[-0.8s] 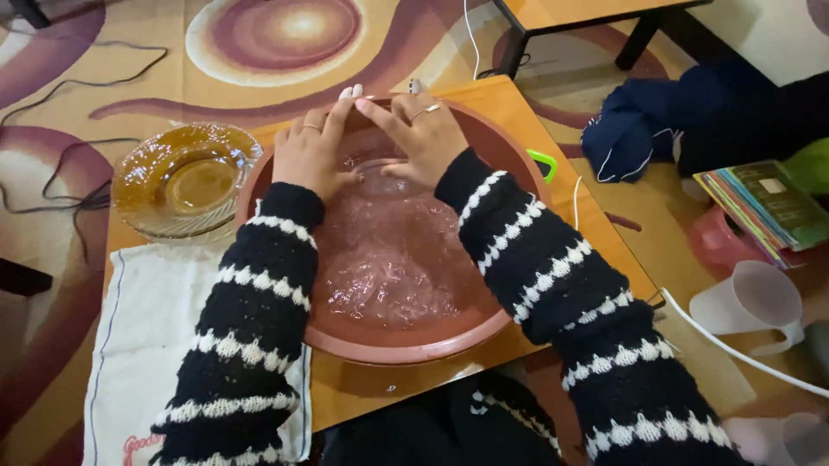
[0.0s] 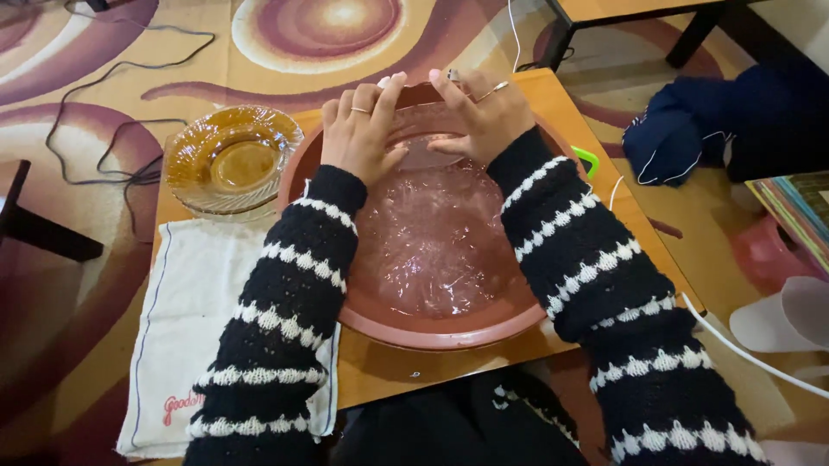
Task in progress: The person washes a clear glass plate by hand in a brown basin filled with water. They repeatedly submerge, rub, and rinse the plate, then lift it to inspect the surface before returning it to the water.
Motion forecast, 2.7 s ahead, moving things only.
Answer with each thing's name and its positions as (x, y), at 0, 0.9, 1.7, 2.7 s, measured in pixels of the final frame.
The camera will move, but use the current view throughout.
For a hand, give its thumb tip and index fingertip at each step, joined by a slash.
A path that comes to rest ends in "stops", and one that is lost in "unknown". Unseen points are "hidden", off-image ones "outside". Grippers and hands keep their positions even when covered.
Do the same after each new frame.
clear glass plate: (422, 140) (419, 131) (418, 157) (424, 206)
left hand: (403, 150)/(398, 75) (399, 133)/(401, 70) (403, 124)/(379, 137) (402, 217)/(389, 172)
right hand: (427, 146)/(435, 75) (425, 136)/(446, 84) (426, 175)/(435, 105) (443, 217)/(444, 164)

